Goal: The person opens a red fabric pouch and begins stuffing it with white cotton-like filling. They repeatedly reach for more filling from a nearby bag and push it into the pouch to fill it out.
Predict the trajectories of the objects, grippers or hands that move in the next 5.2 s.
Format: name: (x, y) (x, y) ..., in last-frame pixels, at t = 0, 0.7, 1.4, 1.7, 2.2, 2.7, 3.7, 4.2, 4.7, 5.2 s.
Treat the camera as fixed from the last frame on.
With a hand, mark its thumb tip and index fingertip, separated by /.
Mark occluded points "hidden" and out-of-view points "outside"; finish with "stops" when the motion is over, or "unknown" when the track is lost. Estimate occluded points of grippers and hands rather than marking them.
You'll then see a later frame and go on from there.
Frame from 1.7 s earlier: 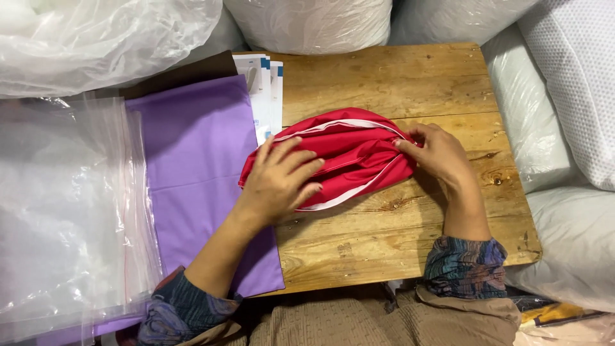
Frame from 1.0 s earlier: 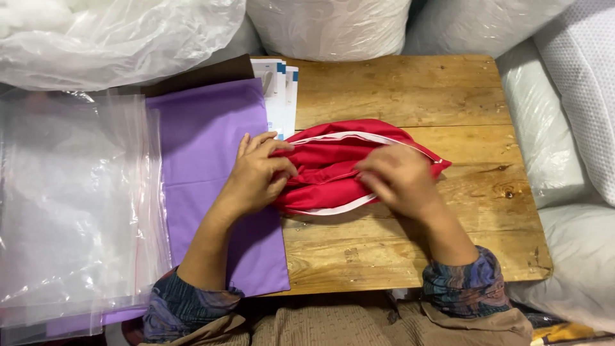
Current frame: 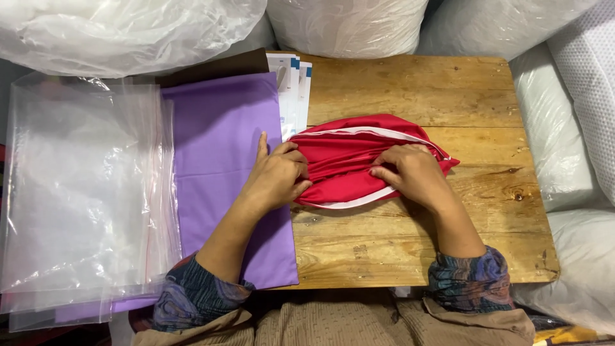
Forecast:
red fabric pouch with white zipper: (357, 161) (347, 165) (346, 161) (355, 162) (352, 163) (350, 166) (363, 178) stops
left hand: (309, 184)/(306, 178) (279, 158)/(287, 147) (295, 173)/(295, 177) (311, 164)/(310, 164) (312, 179)/(308, 183) (309, 183)/(306, 186) (382, 157)/(387, 158) (373, 150)/(376, 148) (371, 148)/(374, 145) (383, 152)/(380, 152)
right hand: (375, 171)/(377, 165) (348, 181)/(346, 171) (386, 173)/(386, 145) (418, 159)/(412, 144) (424, 155)/(424, 152) (410, 160)/(411, 141) (402, 168)/(395, 172) (402, 159)/(399, 160) (405, 151)/(408, 150) (397, 155)/(400, 151)

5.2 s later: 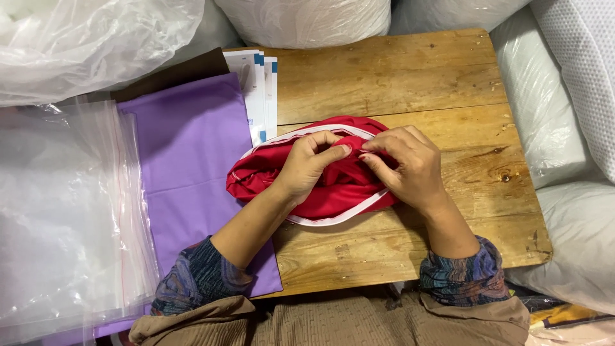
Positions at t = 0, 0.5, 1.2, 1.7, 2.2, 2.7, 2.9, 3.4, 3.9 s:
red fabric pouch with white zipper: (332, 175) (332, 179) (331, 180) (331, 183) (336, 185) (321, 182) (323, 179) (314, 180) (318, 165)
left hand: (349, 150)/(348, 149) (342, 143)/(340, 144) (340, 142)/(339, 140) (349, 149)/(341, 144) (350, 150)/(345, 146) (286, 186)/(286, 176) (277, 192)/(279, 178) (295, 184)/(287, 169) (393, 212)/(390, 172)
right hand: (362, 152)/(365, 148) (362, 154)/(363, 159) (362, 155)/(363, 155) (362, 164)/(363, 155) (386, 152)/(383, 153) (368, 165)/(360, 170) (360, 173)/(353, 179) (416, 138)/(411, 128) (405, 155)/(404, 134)

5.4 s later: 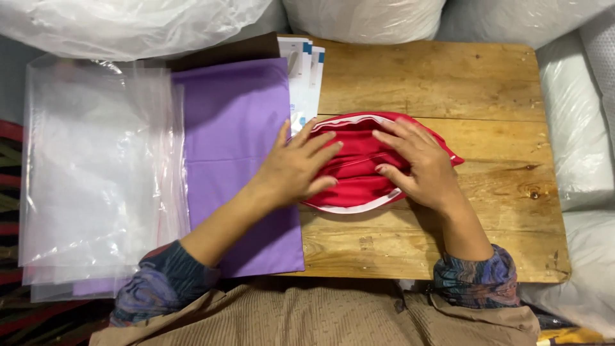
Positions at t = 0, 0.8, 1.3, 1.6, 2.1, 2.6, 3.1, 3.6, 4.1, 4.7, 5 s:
clump of white filling: hidden hidden hidden hidden (225, 84) (337, 140) (325, 145) (328, 162) (322, 150) (323, 165) (328, 168)
left hand: (334, 182)/(340, 144) outside outside outside (198, 79)/(188, 26) (323, 148)/(327, 121) (334, 168)/(325, 117) (333, 173)/(336, 152) (320, 164)/(321, 127) (324, 173)/(332, 157) (319, 173)/(323, 168)
right hand: (373, 170)/(370, 133) (193, 60)/outside outside unknown

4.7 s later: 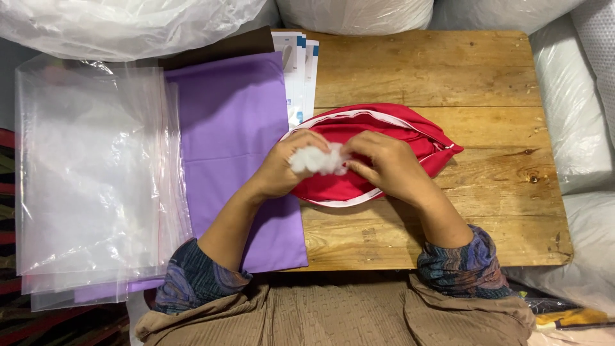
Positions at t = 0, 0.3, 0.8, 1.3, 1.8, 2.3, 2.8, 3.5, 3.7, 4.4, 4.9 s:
clump of white filling: (320, 160) (324, 163) (321, 158) (326, 152) (323, 145) (325, 146) (332, 146) (319, 147) (317, 145) (334, 148) (330, 150)
left hand: (321, 168)/(329, 152) (316, 168)/(319, 163) (328, 178)/(326, 127) (321, 167)/(323, 142) (310, 163)/(317, 135) (308, 161)/(304, 124) (327, 164)/(326, 151) (308, 153)/(307, 119) (309, 150)/(312, 120) (317, 173)/(322, 123) (319, 175)/(323, 125)
right hand: (346, 165)/(343, 155) (357, 168)/(356, 162) (334, 184)/(333, 141) (365, 146)/(361, 135) (393, 117)/(394, 105) (374, 134)/(372, 121) (352, 154)/(347, 146) (342, 174)/(338, 157) (332, 178)/(335, 148) (374, 137)/(372, 132) (347, 160)/(343, 156)

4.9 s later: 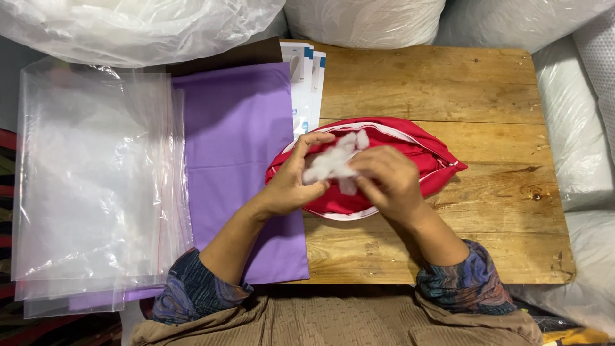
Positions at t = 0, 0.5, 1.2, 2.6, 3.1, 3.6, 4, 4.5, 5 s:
clump of white filling: (336, 162) (341, 162) (334, 163) (346, 162) (331, 164) (326, 168) stops
left hand: (325, 187)/(331, 137) (323, 169)/(327, 153) (329, 176)/(324, 159) (313, 161)/(319, 152) (327, 180)/(331, 172) (288, 160)/(291, 143) (289, 152)/(299, 139) (280, 158)/(277, 134) (280, 174)/(281, 121)
right hand: (354, 173)/(350, 169) (363, 163)/(363, 159) (344, 175)/(338, 168) (365, 162)/(361, 157) (331, 196)/(329, 172) (333, 182)/(320, 158) (327, 194)/(320, 176) (353, 165)/(341, 146) (350, 166)/(347, 155)

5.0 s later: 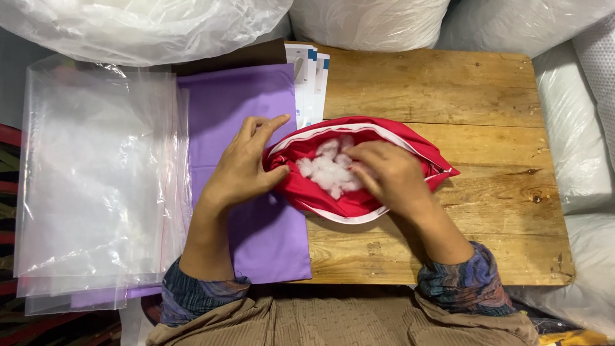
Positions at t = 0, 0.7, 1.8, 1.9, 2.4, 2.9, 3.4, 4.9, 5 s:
clump of white filling: hidden hidden hidden hidden hidden outside outside (344, 159) (349, 157)
left hand: (284, 174)/(286, 121) (315, 186)/(317, 178) (328, 186)/(326, 154) (327, 187)/(328, 150) outside outside outside (338, 168)/(340, 134) (337, 167)/(339, 133)
right hand: (353, 168)/(350, 156) (361, 180)/(360, 175) (342, 174)/(339, 147) (349, 173)/(341, 140) (182, 38)/outside outside outside (362, 170)/(357, 159) (375, 163)/(368, 154)

